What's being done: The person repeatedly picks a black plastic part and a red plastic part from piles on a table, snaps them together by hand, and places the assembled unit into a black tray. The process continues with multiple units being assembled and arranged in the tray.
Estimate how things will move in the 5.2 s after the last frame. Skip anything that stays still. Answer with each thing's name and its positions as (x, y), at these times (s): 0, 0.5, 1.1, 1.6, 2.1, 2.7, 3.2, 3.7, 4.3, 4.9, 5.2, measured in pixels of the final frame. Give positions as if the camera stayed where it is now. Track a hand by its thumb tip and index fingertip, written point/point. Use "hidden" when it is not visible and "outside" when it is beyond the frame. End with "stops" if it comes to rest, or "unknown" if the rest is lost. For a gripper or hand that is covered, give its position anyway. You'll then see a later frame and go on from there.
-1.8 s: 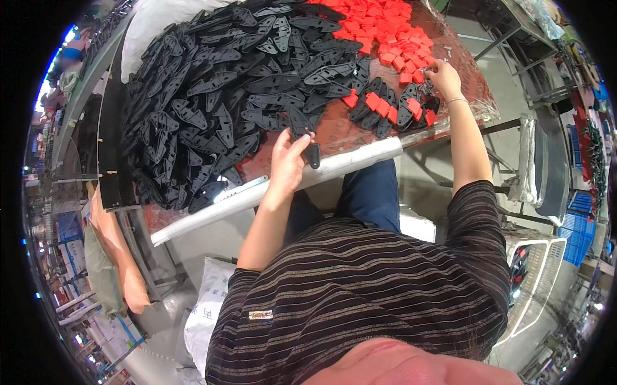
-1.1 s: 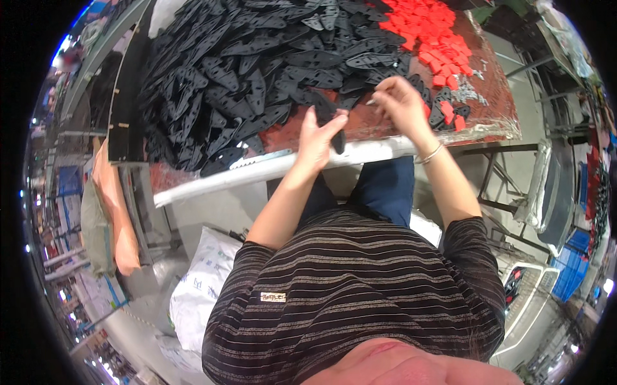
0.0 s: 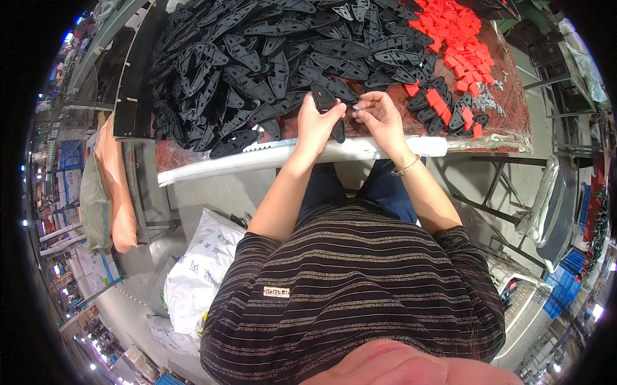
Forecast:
black oval plastic plate: (331, 113) (339, 112) (342, 118) (354, 113) (350, 115) (352, 113) (357, 121) (355, 122) (358, 126) (380, 141) (386, 135)
red plastic clip: hidden hidden hidden hidden hidden (397, 101) (380, 120) (379, 121) (376, 128) (383, 138) (391, 136)
small metal spring: (355, 109) (359, 112) (350, 116) (355, 115) (361, 114) (362, 110) (365, 118) (363, 115) hidden hidden hidden
left hand: (343, 105)/(335, 99) (352, 110)/(341, 102) (336, 110)/(339, 98) (354, 108)/(351, 94) (346, 110)/(349, 100) (349, 107)/(350, 99) (364, 120)/(354, 104) (363, 117)/(353, 105) (361, 118)/(361, 107) (383, 146)/(378, 112) (394, 142)/(390, 111)
right hand: (359, 113)/(363, 97) (358, 115)/(370, 102) (362, 113)/(361, 107) (363, 114)/(365, 112) (447, 74)/(452, 69) (392, 113)/(401, 86) (373, 127)/(383, 112) (372, 129)/(383, 115) (367, 136)/(376, 110) (387, 102)/(383, 109) (388, 103)/(389, 96)

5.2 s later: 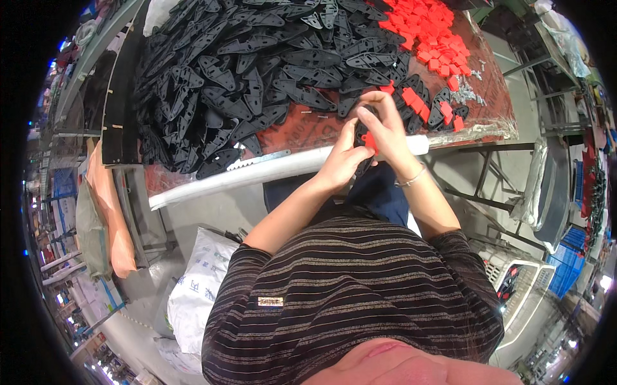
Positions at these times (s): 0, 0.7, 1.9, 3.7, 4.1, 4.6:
black oval plastic plate: hidden hidden (285, 102) (322, 124) stops
left hand: (373, 147)/(366, 116) (380, 70)/(375, 52) (284, 114)/(275, 104) (323, 121)/(324, 110) (316, 119)/(318, 113) (320, 119)/(318, 111)
right hand: (363, 108)/(364, 102) (456, 79)/(462, 77) (386, 95)/(388, 91) (336, 122)/(337, 119) (412, 59)/(422, 55) (425, 60)/(429, 55)

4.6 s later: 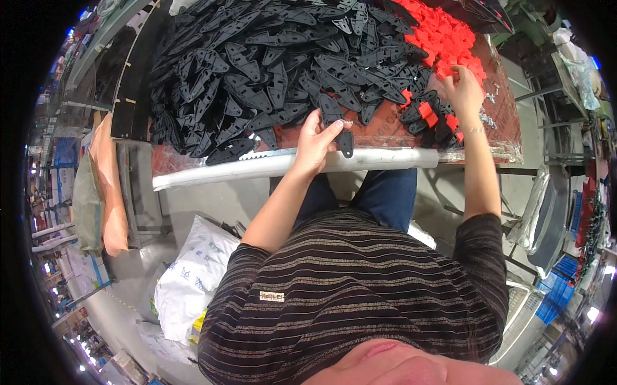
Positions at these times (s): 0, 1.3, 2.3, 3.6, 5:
black oval plastic plate: (336, 125) (353, 127) (379, 137) hidden hidden
black oval plastic plate: hidden hidden hidden (330, 69) (343, 132)
red plastic clip: (452, 74) (367, 132) (380, 139) hidden hidden
left hand: (340, 120)/(339, 113) (364, 133)/(355, 112) (377, 145)/(375, 115) (342, 70)/(340, 58) (339, 114)/(348, 103)
right hand: (446, 78)/(450, 73) (370, 135)/(375, 128) (389, 107)/(382, 106) (492, 126)/(492, 121) (357, 133)/(357, 130)

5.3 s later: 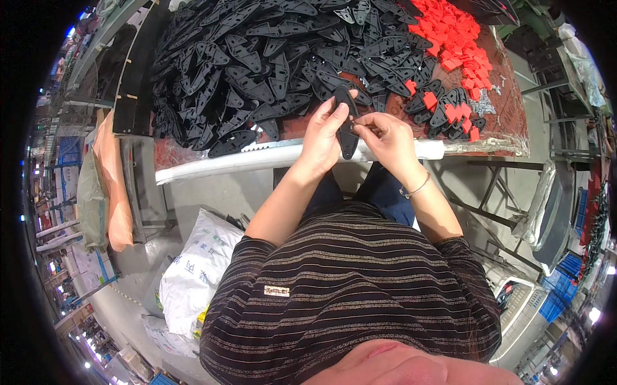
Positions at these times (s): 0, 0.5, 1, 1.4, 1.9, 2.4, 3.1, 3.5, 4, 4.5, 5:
black oval plastic plate: (346, 122) (347, 123) (348, 124) (342, 111) (348, 116) (350, 118) (351, 116) (352, 120) (353, 118) (371, 129) (372, 126)
red plastic clip: hidden hidden hidden hidden (376, 115) (375, 121) (375, 118) (376, 123) (373, 125) (383, 143) (389, 143)
small metal spring: (353, 121) (355, 122) (353, 114) (351, 109) (358, 113) (360, 114) (360, 112) (360, 116) (361, 115) hidden hidden
left hand: (344, 104)/(352, 94) (346, 104)/(354, 94) (348, 111)/(350, 100) (339, 112)/(345, 104) (345, 115)/(349, 108) (348, 116)/(351, 109) (354, 118)/(358, 110) (349, 114)/(360, 112) (363, 123)/(366, 116) (382, 142)/(384, 130) (380, 138)/(382, 130)
right hand: (359, 129)/(361, 123) (360, 129)/(363, 122) (359, 125)/(362, 120) (410, 91)/(418, 85) (378, 117)/(378, 104) (372, 127)/(374, 109) (375, 129)/(377, 111) (372, 132)/(381, 114) (368, 139)/(380, 109) (384, 103)/(373, 88) (394, 99)/(383, 87)

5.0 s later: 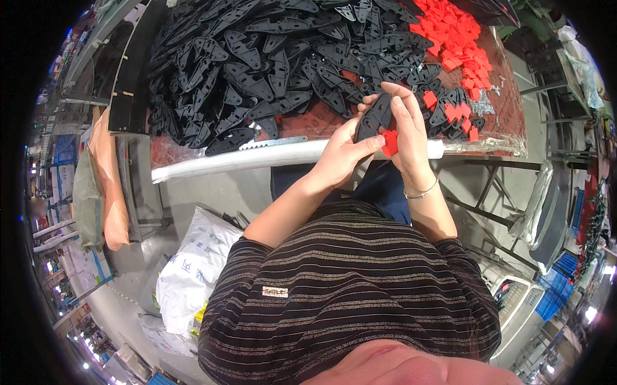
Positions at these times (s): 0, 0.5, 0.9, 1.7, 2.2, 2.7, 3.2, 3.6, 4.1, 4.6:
black oval plastic plate: (373, 125) (350, 112) (353, 111) (352, 112) (353, 113) (362, 117) (383, 127) (392, 135) (382, 127) (425, 82)
red plastic clip: (389, 142) (374, 132) (375, 128) (372, 131) (371, 138) (378, 134) (395, 149) (391, 142) (386, 138) hidden
left hand: (381, 137)/(382, 129) (360, 115)/(359, 110) (365, 121)/(362, 115) (361, 124)/(361, 119) (360, 123)/(362, 119) (369, 125)/(368, 115) (389, 141)/(390, 123) (394, 151)/(383, 114) (385, 140)/(383, 136) (342, 124)/(337, 114)
right hand: (396, 98)/(385, 86) (375, 131)/(385, 112) (371, 133)/(385, 115) (367, 136)/(378, 118) (369, 138)/(384, 116) (377, 129)/(395, 110) (404, 110)/(389, 85) (409, 108)/(395, 105) (387, 114)/(390, 99) (421, 76)/(428, 60)

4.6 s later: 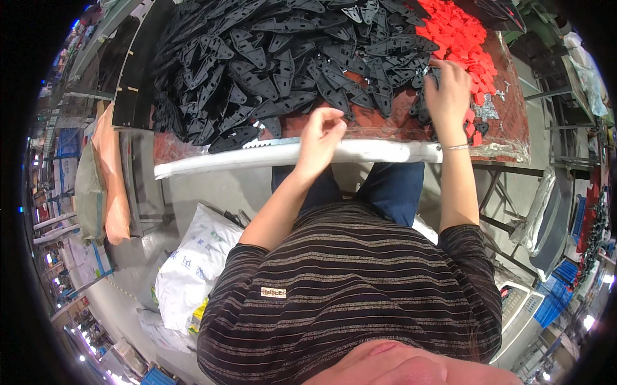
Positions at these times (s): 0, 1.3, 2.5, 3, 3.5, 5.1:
red plastic clip: hidden hidden hidden hidden (454, 62) (379, 133)
small metal spring: hidden hidden (357, 115) (359, 118) (365, 124) (363, 129)
left hand: (346, 126)/(342, 115) (348, 119)/(352, 119) (340, 115)/(342, 102) (352, 119)/(351, 105) (351, 119)/(355, 113) (353, 126)/(351, 113)
right hand: (426, 79)/(434, 63) (475, 107)/(480, 101) (365, 118)/(364, 111) (363, 123)/(365, 118) (450, 66)/(454, 60) (380, 134)/(380, 125)

